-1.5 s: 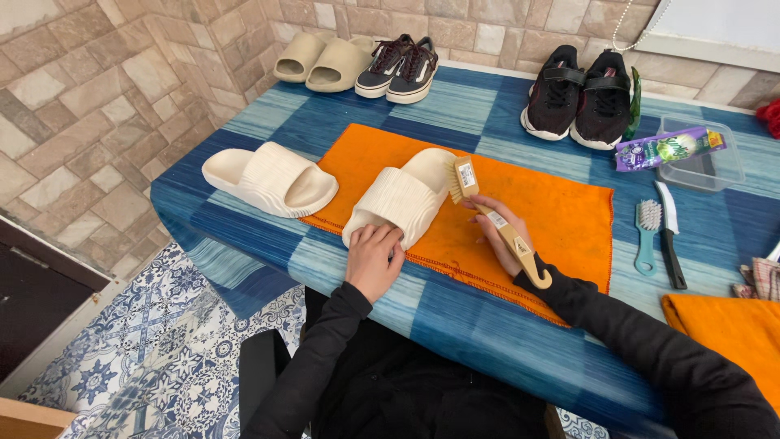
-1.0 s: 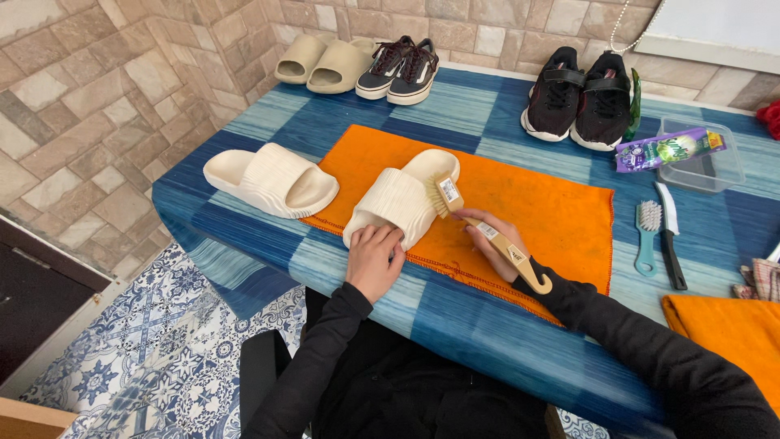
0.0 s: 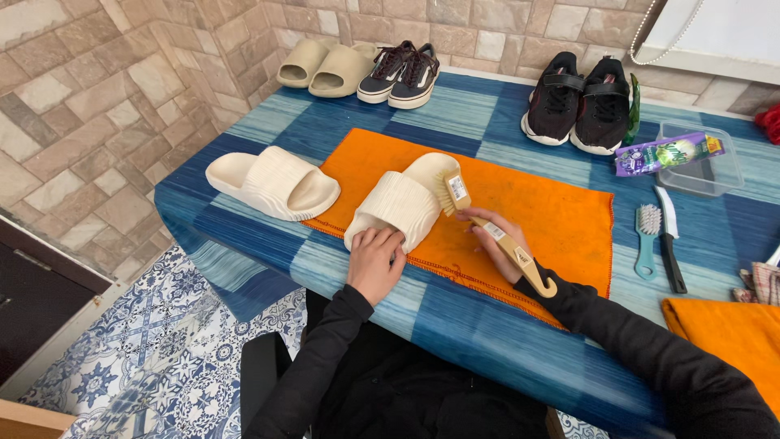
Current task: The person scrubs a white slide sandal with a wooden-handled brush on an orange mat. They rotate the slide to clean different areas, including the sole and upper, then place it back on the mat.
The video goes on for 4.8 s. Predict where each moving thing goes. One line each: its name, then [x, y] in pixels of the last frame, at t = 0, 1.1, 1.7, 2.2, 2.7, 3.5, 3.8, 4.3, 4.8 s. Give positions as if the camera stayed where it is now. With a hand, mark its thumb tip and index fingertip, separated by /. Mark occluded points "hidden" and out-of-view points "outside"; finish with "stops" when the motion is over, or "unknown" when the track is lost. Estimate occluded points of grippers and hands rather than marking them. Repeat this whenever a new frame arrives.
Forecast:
white slide sandal: [403, 202] [402, 204] [402, 203] [404, 203] [405, 203] [425, 211] [428, 209] [479, 184] [495, 204]
wooden-handled scrub brush: [498, 233] [524, 182] [511, 218] [514, 223] [531, 197] [537, 201] [543, 200] [594, 170] [546, 215]
left hand: [400, 247]/[405, 240] [399, 244]/[395, 227] [400, 243]/[396, 227] [400, 243]/[397, 227] [400, 243]/[397, 226] [401, 237]/[398, 225] [373, 213]/[393, 212] [434, 208]/[446, 193] [444, 226]/[461, 216]
right hand: [475, 227]/[463, 209] [503, 184]/[484, 189] [480, 214]/[471, 208] [486, 215]/[476, 211] [514, 191]/[507, 187] [522, 184]/[512, 182] [533, 185]/[515, 181] [563, 152]/[549, 153] [504, 212]/[497, 224]

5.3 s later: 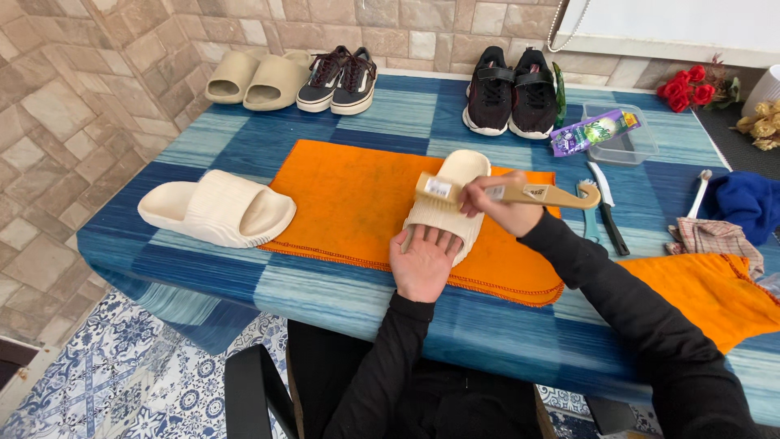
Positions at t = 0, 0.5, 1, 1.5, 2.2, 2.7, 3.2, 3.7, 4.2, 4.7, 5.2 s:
white slide sandal: [451, 205] [451, 205] [450, 205] [449, 204] [449, 199] [448, 203] [418, 195] [441, 197] [444, 196] [443, 196] [450, 195]
wooden-handled scrub brush: [507, 193] [503, 187] [507, 180] [512, 175] [505, 200] [524, 165] [525, 187] [543, 166] [546, 160] [551, 150] [557, 147]
left hand: [406, 229]/[424, 208] [404, 228]/[423, 207] [402, 228]/[423, 205] [402, 228]/[422, 206] [402, 229]/[422, 209] [403, 227]/[418, 205] [461, 230]/[430, 205] [462, 241]/[437, 215] [462, 241]/[439, 212] [461, 240]/[438, 211] [466, 241]/[446, 210]
right hand: [465, 186]/[461, 204] [460, 183]/[456, 204] [468, 175]/[463, 198] [475, 167]/[469, 188] [466, 198]/[464, 219] [484, 162]/[478, 173] [472, 187]/[468, 201] [495, 162]/[486, 181] [503, 152]/[493, 169] [513, 144]/[504, 161] [524, 139]/[516, 151]

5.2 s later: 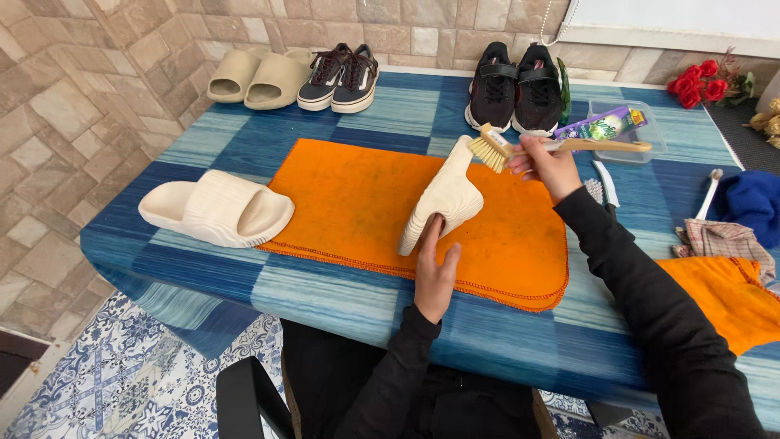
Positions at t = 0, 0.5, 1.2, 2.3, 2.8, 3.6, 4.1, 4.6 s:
white slide sandal: [445, 195] [442, 189] [434, 199] [432, 204] stops
wooden-handled scrub brush: [557, 145] [570, 147] [581, 138] [565, 138] [526, 157] [535, 153] [547, 150] [541, 154]
left hand: [461, 242]/[442, 210] [456, 180]/[454, 177] [449, 207]/[436, 194] [457, 228]/[436, 206] [456, 226]/[437, 206] [454, 228]/[435, 205] stops
right hand: [522, 137]/[515, 150] [553, 129]/[536, 138] [561, 123]/[542, 131] [531, 139]/[520, 150] [490, 163]/[482, 176] [503, 154]/[491, 169] [513, 151]/[501, 169] [508, 154]/[495, 172]

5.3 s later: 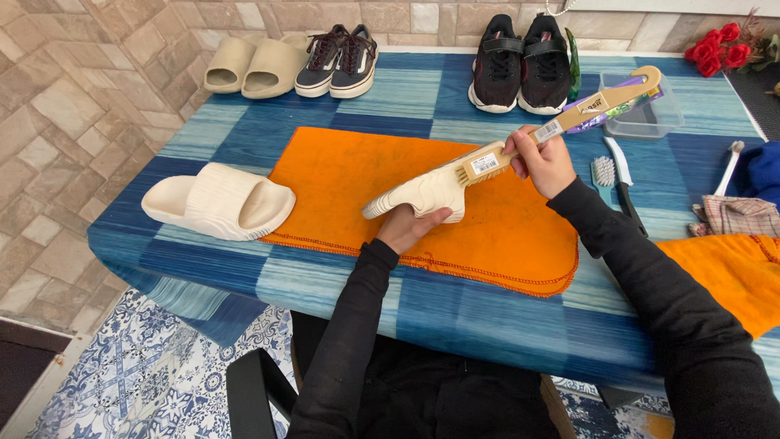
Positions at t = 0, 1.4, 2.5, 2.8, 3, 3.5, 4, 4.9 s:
wooden-handled scrub brush: [553, 128] [557, 126] [560, 123] [566, 120] [566, 118] [553, 129] [562, 123] [557, 124]
right hand: [517, 132]/[506, 150] [520, 127]/[510, 149] [522, 126]/[513, 147] [529, 122]/[520, 144] [530, 120]/[522, 142] [516, 132]/[505, 150] [526, 125]/[517, 146] [521, 128]/[508, 148]

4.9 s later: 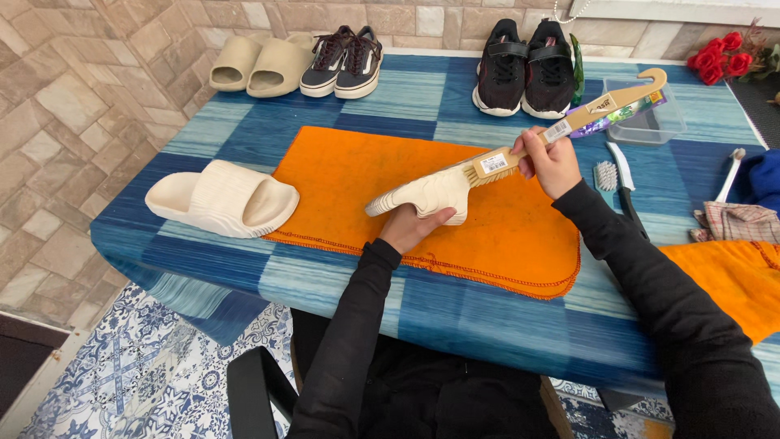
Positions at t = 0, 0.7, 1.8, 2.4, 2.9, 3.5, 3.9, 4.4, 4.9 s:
wooden-handled scrub brush: [563, 128] [573, 122] [771, 78] [679, 102] [707, 92] [715, 108] [718, 108] [717, 113] [727, 108]
left hand: [458, 212]/[439, 187] [457, 212]/[439, 187] [454, 206]/[434, 194] [441, 208]/[435, 181] [441, 207]/[433, 181] [450, 203]/[432, 185] stops
right hand: [527, 131]/[514, 150] [540, 123]/[528, 144] [729, 69]/[725, 85] [662, 97]/[671, 98] [694, 89]/[700, 88] [709, 104]/[708, 108] [709, 103]/[705, 106] [714, 109]/[710, 110] [726, 100]/[718, 100]

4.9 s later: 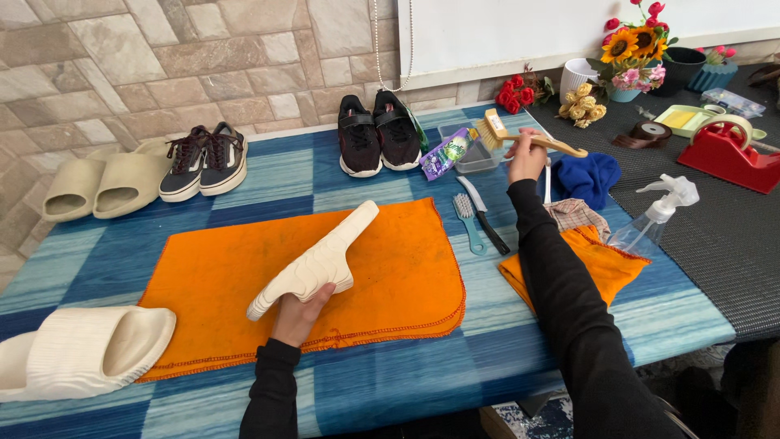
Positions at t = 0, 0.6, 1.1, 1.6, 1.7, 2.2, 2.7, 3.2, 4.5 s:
wooden-handled scrub brush: [528, 138] [448, 143] [357, 231] [357, 235] [369, 223] [370, 225] [375, 211] [380, 196] [375, 217]
left hand: [340, 282]/[320, 262] [348, 281]/[331, 274] [346, 282]/[334, 268] [349, 284]/[331, 264] stops
right hand: [524, 132]/[520, 133] [455, 133]/[446, 134] [350, 236]/[335, 234] [346, 244]/[333, 243] [354, 233]/[343, 235] [354, 236]/[343, 239] [360, 220]/[348, 225] [364, 205]/[352, 210] [361, 232]/[354, 228]

